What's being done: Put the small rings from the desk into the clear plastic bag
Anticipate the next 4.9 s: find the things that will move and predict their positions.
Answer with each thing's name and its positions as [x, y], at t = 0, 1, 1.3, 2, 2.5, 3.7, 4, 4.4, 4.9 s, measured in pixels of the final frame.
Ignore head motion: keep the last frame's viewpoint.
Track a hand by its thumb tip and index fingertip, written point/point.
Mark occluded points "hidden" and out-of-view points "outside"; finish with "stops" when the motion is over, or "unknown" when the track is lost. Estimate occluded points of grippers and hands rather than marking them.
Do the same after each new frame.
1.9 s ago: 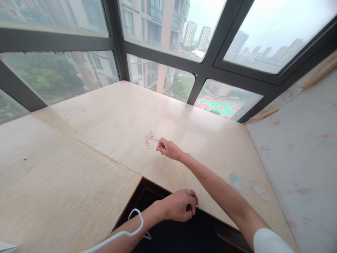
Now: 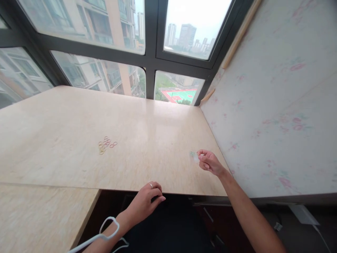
small yellow ring: [102, 153] [102, 153] [101, 153] [98, 155] [154, 146] hidden hidden hidden hidden
left hand: [164, 197]/[162, 202] [128, 157]/[126, 156] [103, 157]/[101, 153] [100, 154]/[100, 156] [154, 145]/[148, 144] [178, 177]/[180, 180] [163, 192]/[163, 195] [163, 193]/[166, 196] [162, 195]/[164, 198]
right hand: [198, 157]/[199, 157] [216, 158]/[215, 157] [214, 160]/[213, 158] unknown

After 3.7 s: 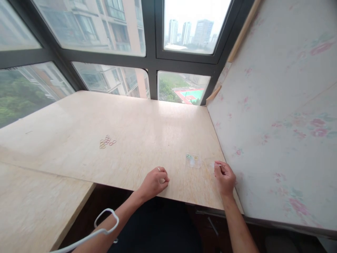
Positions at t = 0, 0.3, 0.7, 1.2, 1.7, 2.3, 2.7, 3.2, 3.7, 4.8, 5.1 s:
small yellow ring: [103, 148] [103, 148] [103, 148] [104, 150] [106, 154] [155, 151] [196, 155] hidden hidden hidden hidden
left hand: [167, 180]/[168, 184] [148, 194]/[147, 198] [148, 195]/[151, 198] [147, 197]/[149, 200] [147, 197]/[150, 199] [145, 195]/[150, 198] [146, 194]/[150, 198] [144, 195]/[148, 198] [129, 162]/[130, 163] [97, 148]/[100, 149] [99, 149]/[101, 150]
right hand: [216, 165]/[215, 163] [201, 162]/[202, 162] [115, 154]/[117, 154] [104, 152]/[103, 151] [109, 157]/[107, 157] [154, 155]/[158, 153] [195, 156]/[196, 155] [196, 162]/[196, 162] [192, 178]/[192, 177] stops

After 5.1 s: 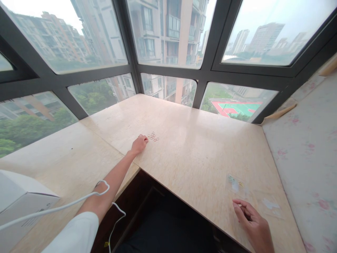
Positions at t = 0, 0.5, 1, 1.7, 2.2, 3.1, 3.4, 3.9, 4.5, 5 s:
small yellow ring: hidden hidden [147, 140] [180, 148] [240, 173] hidden hidden hidden hidden hidden
left hand: [147, 140]/[147, 141] [146, 137]/[149, 136] [147, 140]/[148, 142] [182, 145]/[178, 146] [239, 171]/[236, 170] [193, 178]/[196, 180] [172, 183]/[175, 187] [165, 183]/[167, 185] stops
right hand: [234, 205]/[233, 204] [235, 205]/[233, 204] [235, 205]/[234, 204] [236, 204]/[233, 203] [238, 202]/[234, 201] [237, 202]/[234, 202] [223, 193]/[219, 191] [169, 144]/[167, 147] [148, 139]/[149, 140] [148, 138]/[150, 140]

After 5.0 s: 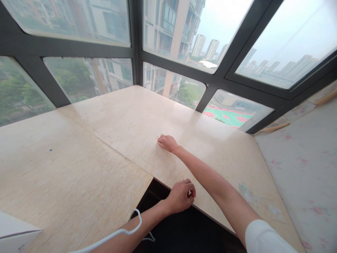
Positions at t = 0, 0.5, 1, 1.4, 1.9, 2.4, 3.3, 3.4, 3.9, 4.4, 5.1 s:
small yellow ring: hidden [158, 142] [179, 146] [215, 165] [264, 189] [249, 203] [265, 192] [262, 192] hidden hidden hidden
left hand: [189, 198]/[193, 199] [189, 199]/[193, 200] [190, 199]/[194, 201] [194, 198]/[199, 202] [198, 196]/[200, 200] [198, 197]/[200, 201] [199, 199]/[200, 202] [199, 198]/[200, 202] [199, 196]/[201, 201] [187, 165]/[185, 162] [158, 142]/[158, 143]
right hand: [159, 142]/[160, 143] [159, 143]/[159, 145] [180, 146]/[180, 149] [217, 166]/[216, 168] [268, 190]/[263, 190] [264, 197]/[258, 197] [266, 193]/[263, 194] [265, 192]/[262, 192] [261, 208]/[255, 206] [256, 213]/[246, 209] [255, 218]/[256, 224]

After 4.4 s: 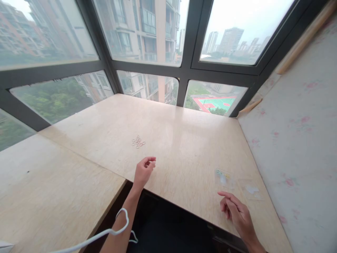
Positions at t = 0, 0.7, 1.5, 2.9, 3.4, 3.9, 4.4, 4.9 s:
small gray-green ring: [134, 140] [132, 145] [150, 145] [215, 169] [231, 196] [223, 190] [221, 172] hidden
left hand: [155, 162]/[156, 160] [132, 146]/[133, 146] [150, 141]/[147, 146] [216, 170]/[216, 172] [231, 200]/[228, 207] [222, 193]/[218, 196] [219, 173]/[219, 174] [186, 192]/[186, 197]
right hand: [225, 198]/[218, 196] [226, 202]/[226, 209] [224, 203]/[223, 209] [232, 203]/[231, 207] [254, 203]/[257, 210] [250, 202]/[254, 209] [249, 202]/[252, 208] [238, 202]/[240, 206]

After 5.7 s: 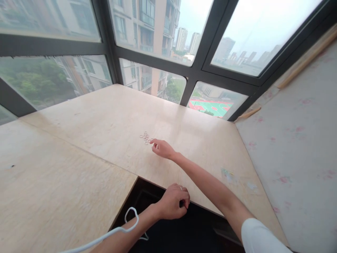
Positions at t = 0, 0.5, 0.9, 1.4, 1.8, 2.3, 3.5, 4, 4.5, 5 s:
small gray-green ring: [147, 143] [147, 147] [163, 152] [219, 168] [231, 173] hidden hidden hidden hidden hidden
small gray-green ring: hidden hidden hidden hidden hidden hidden [142, 138] [156, 140] [220, 164] [236, 173]
left hand: [183, 207]/[185, 208] [183, 207]/[184, 209] [182, 204]/[185, 206] [182, 201]/[187, 206] [184, 199]/[189, 205] [183, 201]/[188, 206] [187, 207]/[190, 206] [187, 205]/[190, 206] [188, 201]/[191, 204] [195, 188]/[195, 191]
right hand: [154, 148]/[150, 145] [151, 149]/[150, 149] [164, 154]/[165, 154] [221, 174]/[220, 172] [234, 175]/[233, 176] [218, 163]/[216, 165] [145, 141]/[144, 142] [157, 140]/[159, 142] [222, 164]/[222, 166] [238, 172]/[236, 174]

